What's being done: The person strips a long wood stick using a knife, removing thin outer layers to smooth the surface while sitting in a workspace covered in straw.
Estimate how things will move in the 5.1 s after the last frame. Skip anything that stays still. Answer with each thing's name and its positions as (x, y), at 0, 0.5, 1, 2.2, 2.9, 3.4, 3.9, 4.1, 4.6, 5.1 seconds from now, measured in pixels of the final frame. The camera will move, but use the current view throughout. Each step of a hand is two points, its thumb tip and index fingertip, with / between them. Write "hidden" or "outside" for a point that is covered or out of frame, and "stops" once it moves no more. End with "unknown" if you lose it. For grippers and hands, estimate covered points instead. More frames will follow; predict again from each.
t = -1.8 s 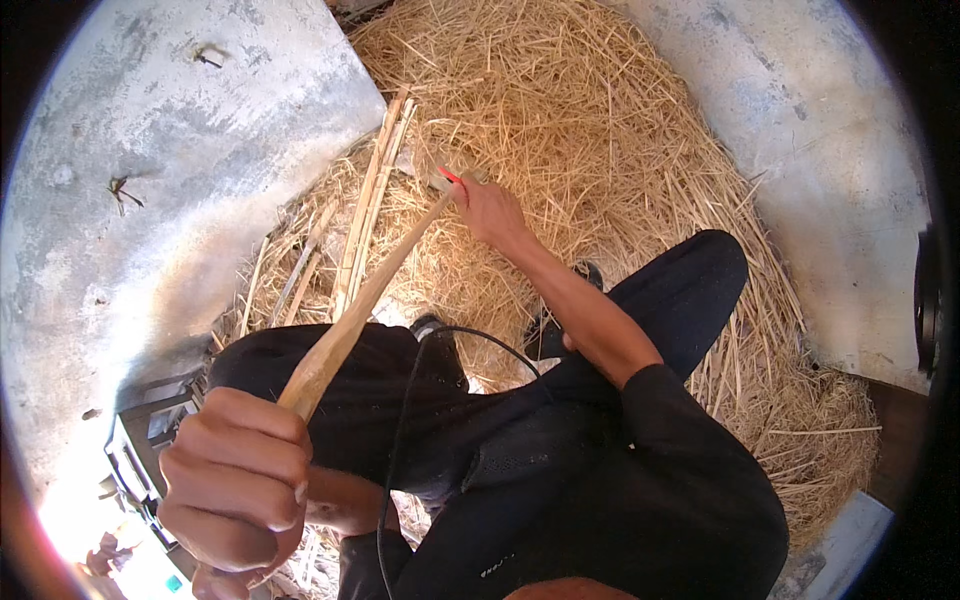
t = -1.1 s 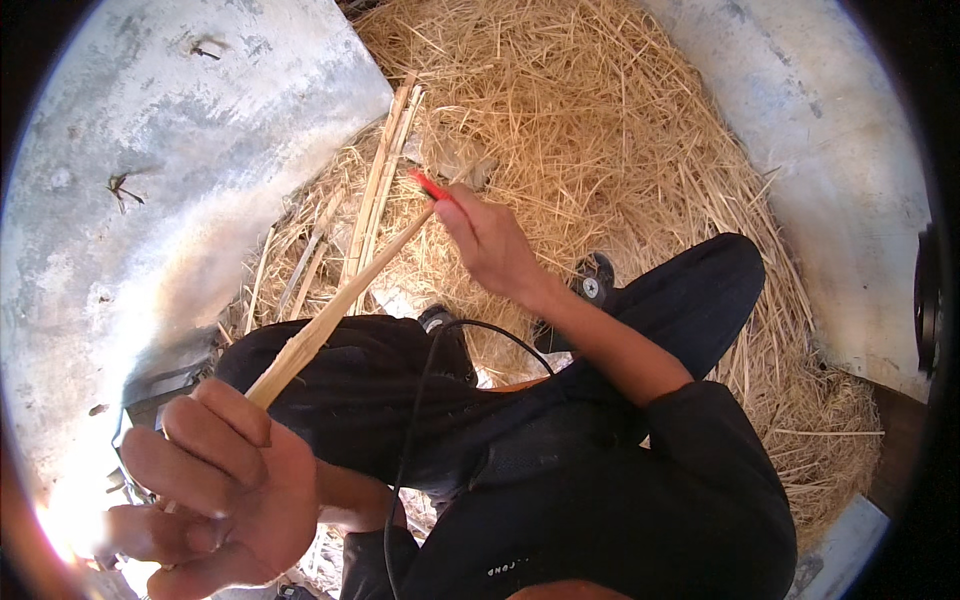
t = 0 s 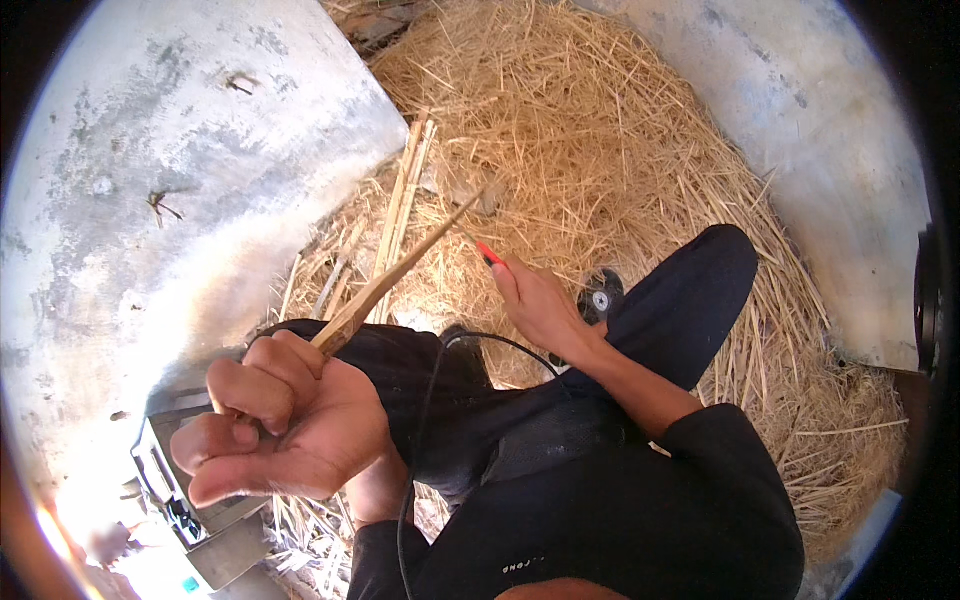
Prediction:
red-handled utility knife: (487, 253) (452, 266) (442, 271) (478, 246) (483, 243) (486, 219) (490, 235) (486, 241) (505, 237) (509, 235)
long flat wooden stick with a knot: (387, 280) (381, 284) (373, 302) (358, 303) (368, 302) (387, 287) (131, 391) hidden hidden hidden
left hand: (186, 494)/(262, 446) (195, 477)/(274, 446) (191, 490)/(267, 443) (192, 486)/(262, 443) (192, 492)/(258, 440) (192, 494)/(257, 438) unknown
right hand: (494, 274)/(501, 277) (468, 282)/(474, 288) (459, 296)/(466, 299) (481, 261)/(490, 264) (492, 256)/(501, 260) (494, 239)/(495, 248) (502, 245)/(509, 260) (496, 251)/(505, 268) (513, 249)/(521, 266) (520, 248)/(524, 264)

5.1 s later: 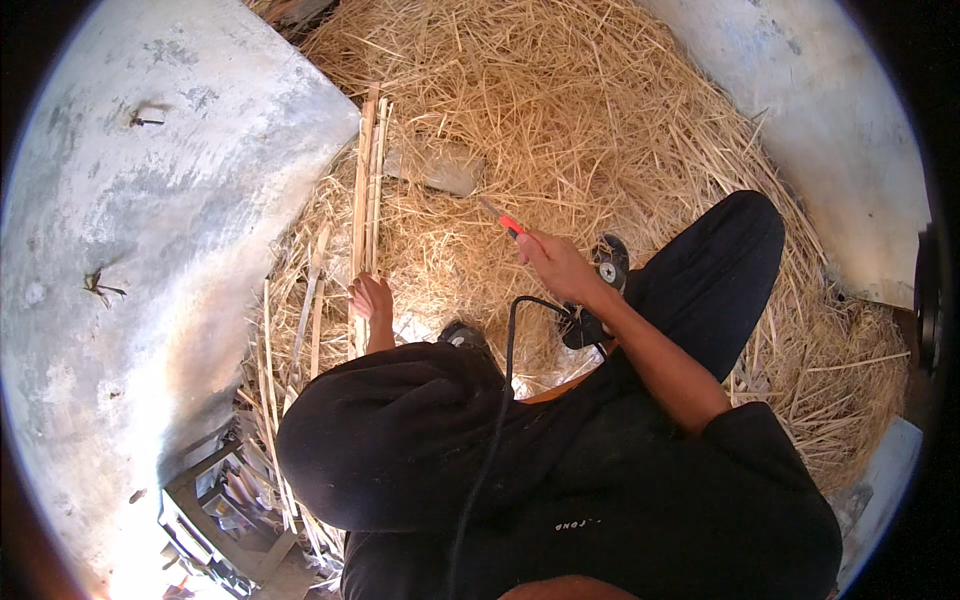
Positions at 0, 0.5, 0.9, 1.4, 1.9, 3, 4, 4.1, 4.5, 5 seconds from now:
red-handled utility knife: (509, 225) (505, 231) (486, 232) (386, 194) (443, 158) (471, 255) (479, 217) (452, 233) (465, 224) (476, 241)
long thin wooden stick: (363, 225) (365, 221) (278, 294) (205, 400) (403, 47) (413, 366) (391, 365) (381, 366) (395, 356) (418, 363)
left hand: (383, 282)/(368, 278) (378, 278)/(366, 278) (258, 304)/(268, 265) (477, 438)/(499, 394) unknown
right hand: (525, 242)/(530, 255) (521, 244)/(528, 257) (500, 248)/(496, 250) (381, 242)/(389, 214) (430, 196)/(442, 178) (508, 267)/(510, 278) (499, 230)/(502, 243) (484, 250)/(483, 261) (493, 247)/(489, 259) (496, 260)/(487, 272)

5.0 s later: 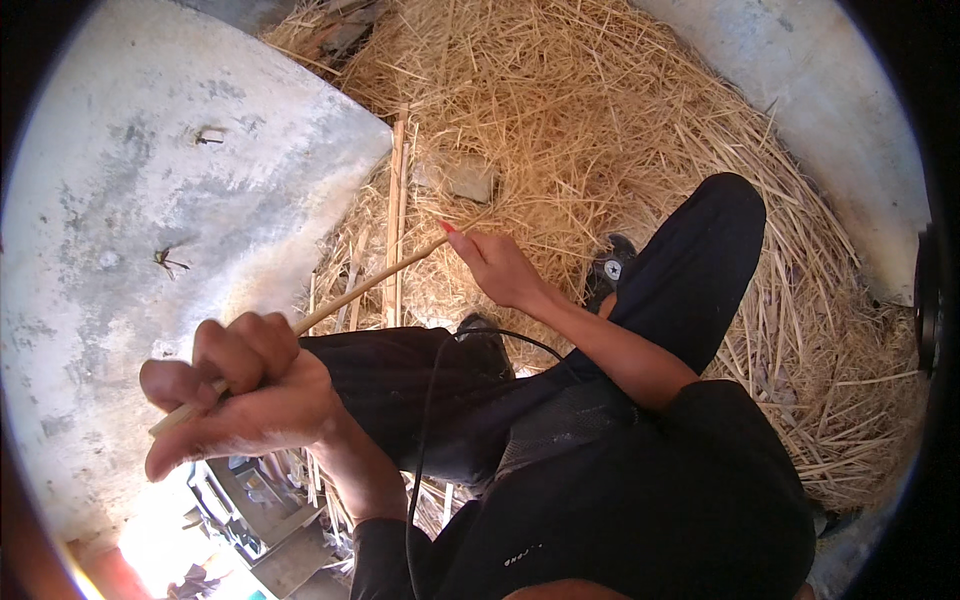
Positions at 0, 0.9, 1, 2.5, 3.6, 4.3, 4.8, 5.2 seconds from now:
red-handled utility knife: (449, 228) (453, 220) (453, 219) (442, 225) (450, 226) (427, 244) (449, 235) (466, 224)
long thin wooden stick: (357, 291) (355, 273) (356, 268) (344, 299) (356, 290) (327, 308) (310, 318) (310, 318)
left hand: (149, 484)/(194, 386) (180, 377)/(204, 355) (182, 373)/(210, 352) (193, 550)/(220, 459) (194, 550)/(224, 470) (185, 530)/(218, 463) (180, 525)/(211, 452) (175, 525)/(210, 452)
right hand: (459, 241)/(463, 255) (466, 233)/(480, 255) (467, 231)/(480, 256) (455, 229)/(475, 255) (463, 239)/(483, 266) (436, 253)/(457, 271) (448, 245)/(469, 259) (454, 229)/(474, 246)

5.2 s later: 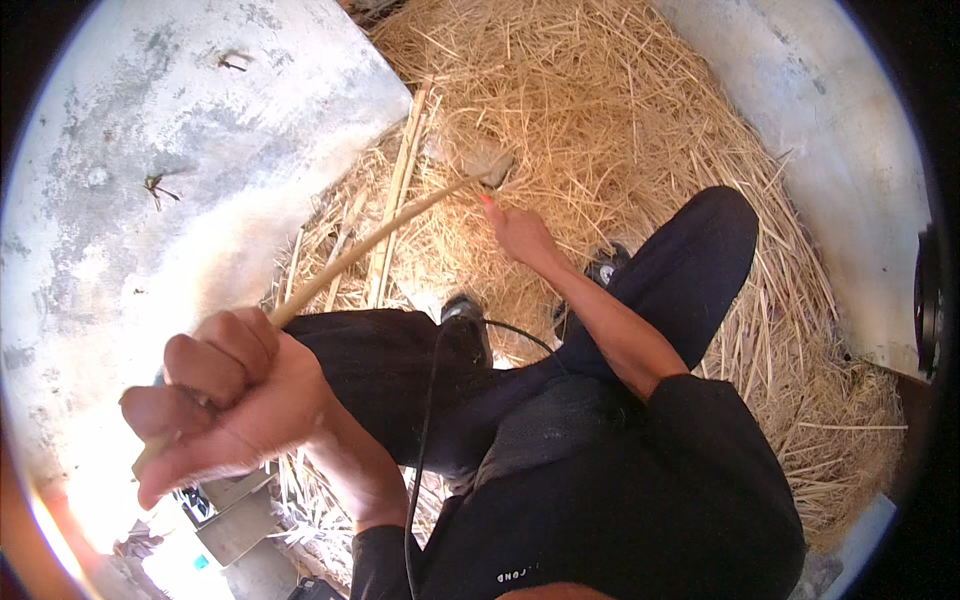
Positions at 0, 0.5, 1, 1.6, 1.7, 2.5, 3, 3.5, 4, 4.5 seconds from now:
red-handled utility knife: (486, 201) (449, 185) (451, 207) (462, 195) (454, 202) (474, 198) (460, 211) (488, 198) (473, 191) (455, 185)
long thin wooden stick: (350, 256) (353, 259) (373, 273) (351, 270) (347, 270) (365, 262) (367, 261) (370, 266) (368, 264) (346, 276)
left hand: (146, 500)/(196, 407) (146, 507)/(203, 411) (151, 528)/(223, 441) (130, 483)/(208, 438) (131, 482)/(209, 437) (137, 501)/(221, 445) (139, 505)/(225, 446) (150, 511)/(233, 453) (141, 496)/(222, 450) (128, 481)/(209, 445)
right hand: (475, 204)/(489, 224) (463, 200)/(468, 218) (466, 212)/(470, 228) (469, 208)/(480, 232) (465, 213)/(474, 235) (483, 218)/(484, 223) (477, 218)/(479, 226) (483, 211)/(491, 220) (485, 209)/(492, 217) (476, 203)/(481, 201)

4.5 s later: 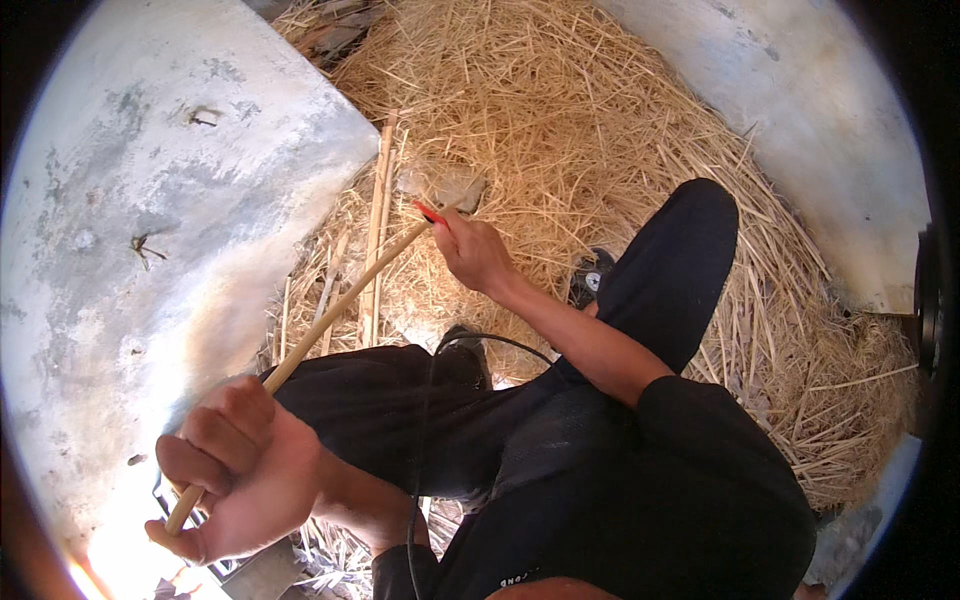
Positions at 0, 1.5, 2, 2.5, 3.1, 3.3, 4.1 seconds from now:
red-handled utility knife: (430, 216) (441, 207) (441, 205) (441, 202) (425, 253) (421, 266) (462, 236)
long thin wooden stick: (331, 315) (326, 321) (326, 311) (324, 311) (338, 322) (330, 335) (333, 338)
left hand: (144, 526)/(219, 488) (160, 524)/(224, 493) (164, 514)/(221, 490) (175, 513)/(201, 487) (191, 537)/(244, 506) (177, 533)/(237, 507) (207, 514)/(247, 514)
right hand: (453, 231)/(459, 228) (461, 218)/(470, 226) (489, 235)/(497, 239) (460, 220)/(464, 231) (440, 271)/(453, 278) (438, 273)/(452, 279) (460, 254)/(468, 253)

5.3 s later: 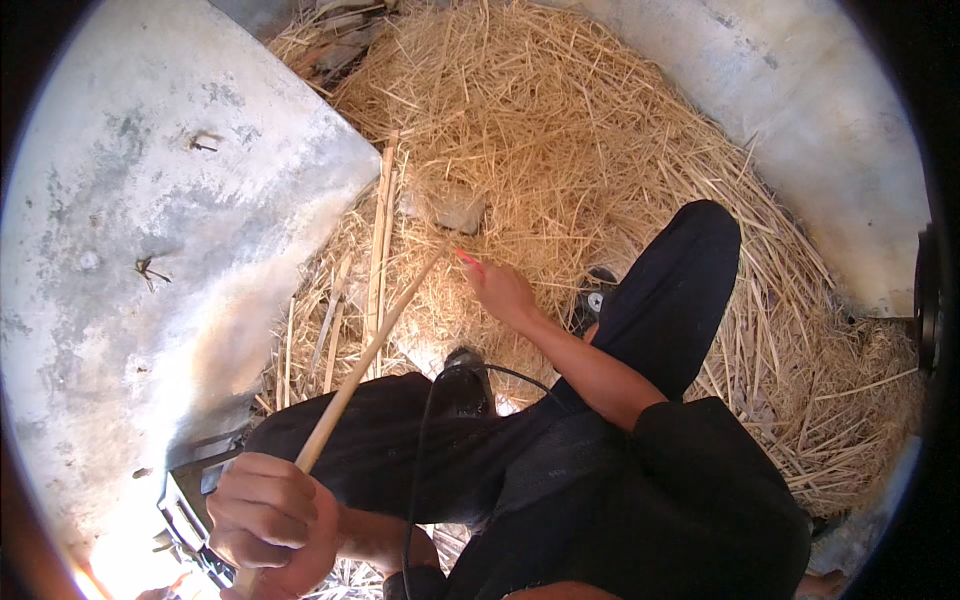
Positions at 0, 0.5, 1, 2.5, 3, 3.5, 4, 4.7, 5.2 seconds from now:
red-handled utility knife: (465, 259) (448, 260) (444, 251) (463, 231) (438, 253) (463, 255) (467, 224) (461, 250) (453, 245)
long thin wooden stick: (357, 375) (340, 382) (327, 367) (359, 365) (349, 379) (352, 361) (422, 314) (450, 290) (353, 308)
left hand: (250, 575)/(282, 558) (210, 570)/(272, 556) (175, 558)/(241, 541) (233, 570)/(272, 541) (234, 575)/(280, 552) (211, 583)/(281, 558) outside/(326, 577) outside/(335, 566) (173, 569)/(230, 519)

